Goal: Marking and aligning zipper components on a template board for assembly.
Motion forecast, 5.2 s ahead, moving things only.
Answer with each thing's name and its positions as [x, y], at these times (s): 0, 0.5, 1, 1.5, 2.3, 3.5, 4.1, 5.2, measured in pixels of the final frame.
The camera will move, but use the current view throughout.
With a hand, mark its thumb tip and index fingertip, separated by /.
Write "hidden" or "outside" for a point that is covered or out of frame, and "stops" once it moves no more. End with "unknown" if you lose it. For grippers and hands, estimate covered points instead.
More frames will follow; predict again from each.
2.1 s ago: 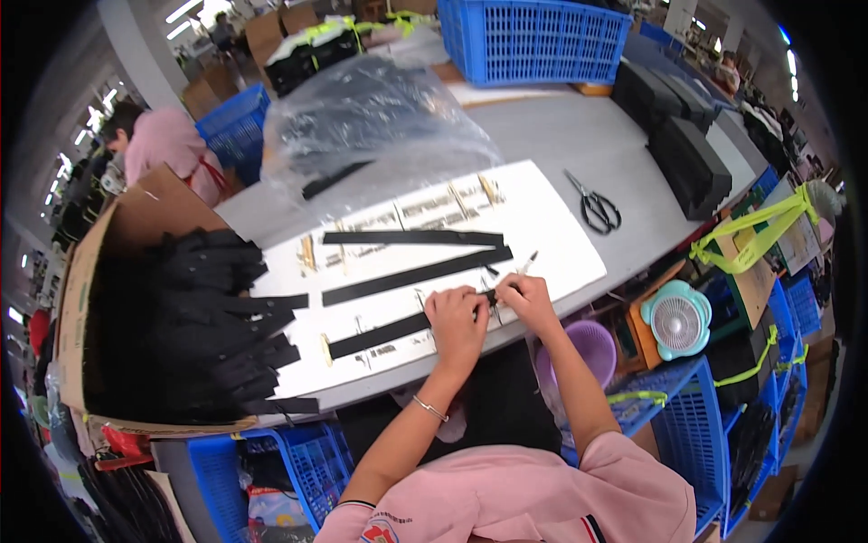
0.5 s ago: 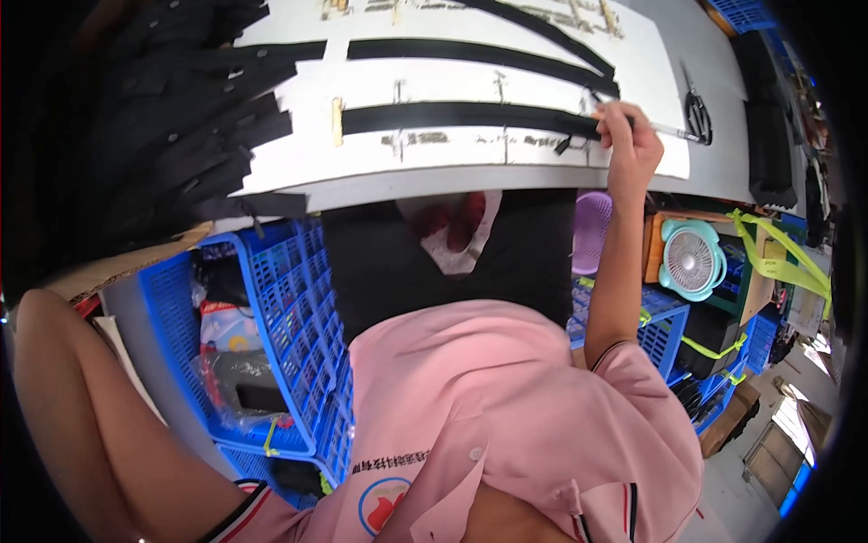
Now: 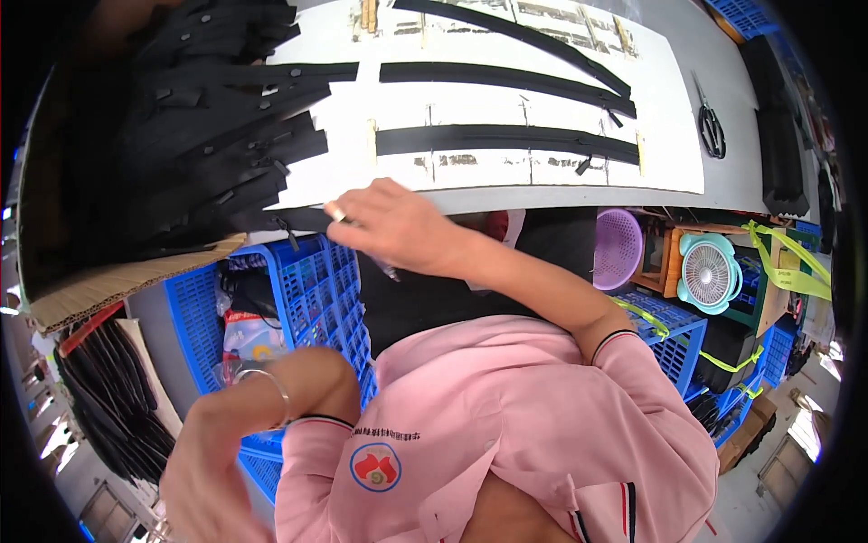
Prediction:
clear ballpoint pen: [377, 258] [572, 193] [622, 140] [597, 199] [605, 152] [472, 120] [579, 115] [555, 124]
black zipper: [258, 220] [447, 170] [514, 114] [528, 130] [494, 128] [505, 134] [507, 133] [522, 130]
left hand: outside/[259, 542] [427, 230]/[419, 183] [466, 131]/[479, 113] [482, 181]/[476, 134] [433, 190]/[413, 142] [443, 189]/[416, 145] [436, 190]/[412, 146] [504, 149]/[502, 141]
right hand: [352, 240]/[339, 231] [548, 155]/[552, 137] [612, 119]/[621, 105] [608, 164]/[623, 143] [568, 131]/[566, 116] [435, 141]/[436, 142] [535, 116]/[532, 120] [523, 131]/[524, 137]

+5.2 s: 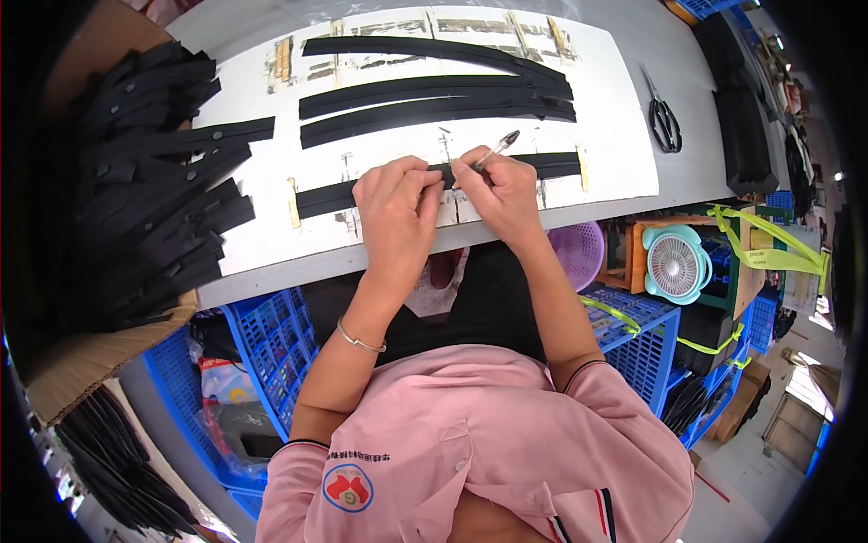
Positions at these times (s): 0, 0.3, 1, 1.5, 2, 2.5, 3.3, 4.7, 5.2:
clear ballpoint pen: [491, 153] [490, 153] [587, 150] [579, 154] [583, 153] [552, 148] [600, 150] [573, 228] [578, 206]
black zipper: [442, 176] [442, 176] [456, 173] [436, 180] [436, 178] [431, 175] [439, 94] stops
left hand: [437, 187]/[434, 179] [435, 188]/[432, 179] [459, 182]/[457, 171] [519, 176]/[518, 166] unknown
right hand: [456, 166]/[459, 171] [461, 172]/[461, 177] [539, 146]/[538, 149] [542, 149]/[540, 151] [543, 147]/[543, 152] [531, 161]/[531, 163] [561, 143]/[556, 145] [562, 192]/[574, 164] [523, 167]/[518, 148]

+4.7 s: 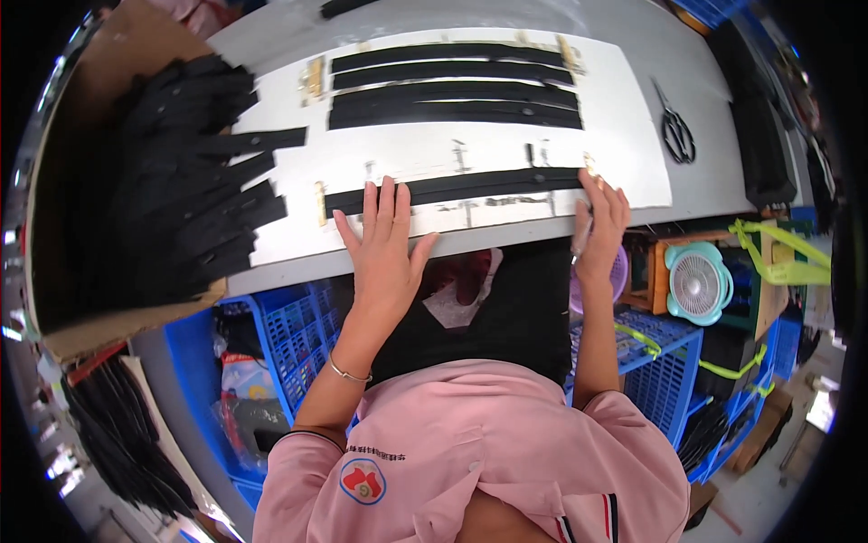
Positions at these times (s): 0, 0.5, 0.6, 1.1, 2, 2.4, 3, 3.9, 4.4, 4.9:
clear ballpoint pen: [583, 238] [580, 211] [521, 180] [427, 174] [422, 182] [522, 159] [507, 167] [600, 157] [593, 164] [568, 166]
black zipper: [457, 187] [433, 190] [432, 190] [431, 190] [436, 190] [443, 188] [449, 187] [466, 184] stops
left hand: [430, 236]/[402, 189] [394, 240]/[362, 200] stops
right hand: [573, 203]/[582, 175] [527, 175]/[523, 159] [459, 172]/[452, 164] [383, 185]/[385, 179] [387, 201]/[390, 203] [478, 162]/[476, 168] [470, 167]/[470, 170] [565, 155]/[553, 160] [554, 160]/[546, 164] [542, 164]/[543, 169]

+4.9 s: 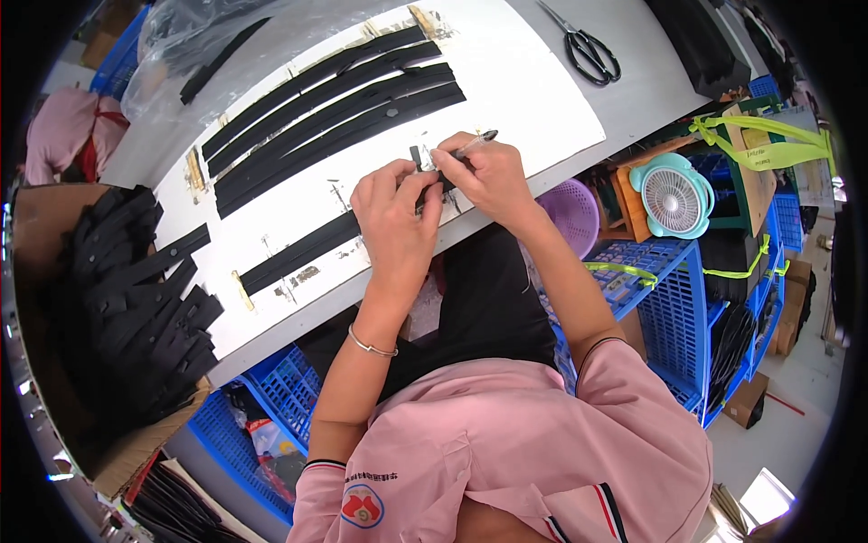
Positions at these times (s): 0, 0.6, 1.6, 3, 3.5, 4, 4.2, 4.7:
clear ballpoint pen: [469, 145] [478, 148] [524, 130] [508, 228] [447, 205] [316, 220] [313, 223] [310, 232]
black zipper: [355, 223] [354, 223] [319, 181] stops
black zipper: [152, 265] [152, 265] [145, 268] [328, 244] [287, 274] [284, 278] [283, 279] [292, 274]
left hand: [435, 190]/[430, 179] [433, 188]/[427, 175] [183, 252]/[177, 229] [332, 286]/[294, 261] [323, 293]/[286, 266] [326, 291]/[283, 269] unknown
right hand: [437, 156]/[444, 159] [444, 171]/[450, 172] [481, 141]/[474, 147] [492, 180]/[483, 160] [376, 210]/[371, 196] [289, 248]/[296, 242] [287, 249]/[294, 243] [292, 265]/[301, 260]

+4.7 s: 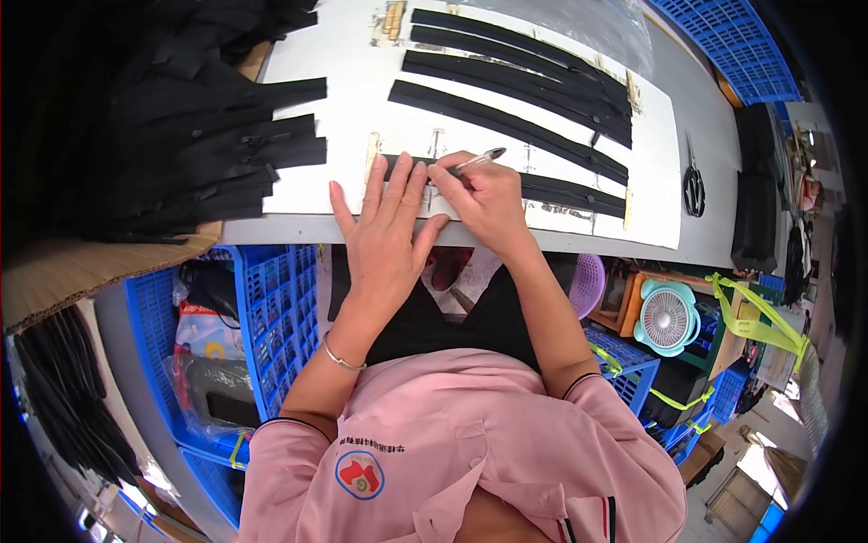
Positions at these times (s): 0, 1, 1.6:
clear ballpoint pen: [475, 160] [567, 169] [555, 176]
left hand: [439, 220]/[420, 170] [503, 215]/[502, 179] [504, 195]/[507, 185]
right hand: [435, 174]/[439, 176] [529, 164]/[530, 167] [524, 180]/[522, 181]

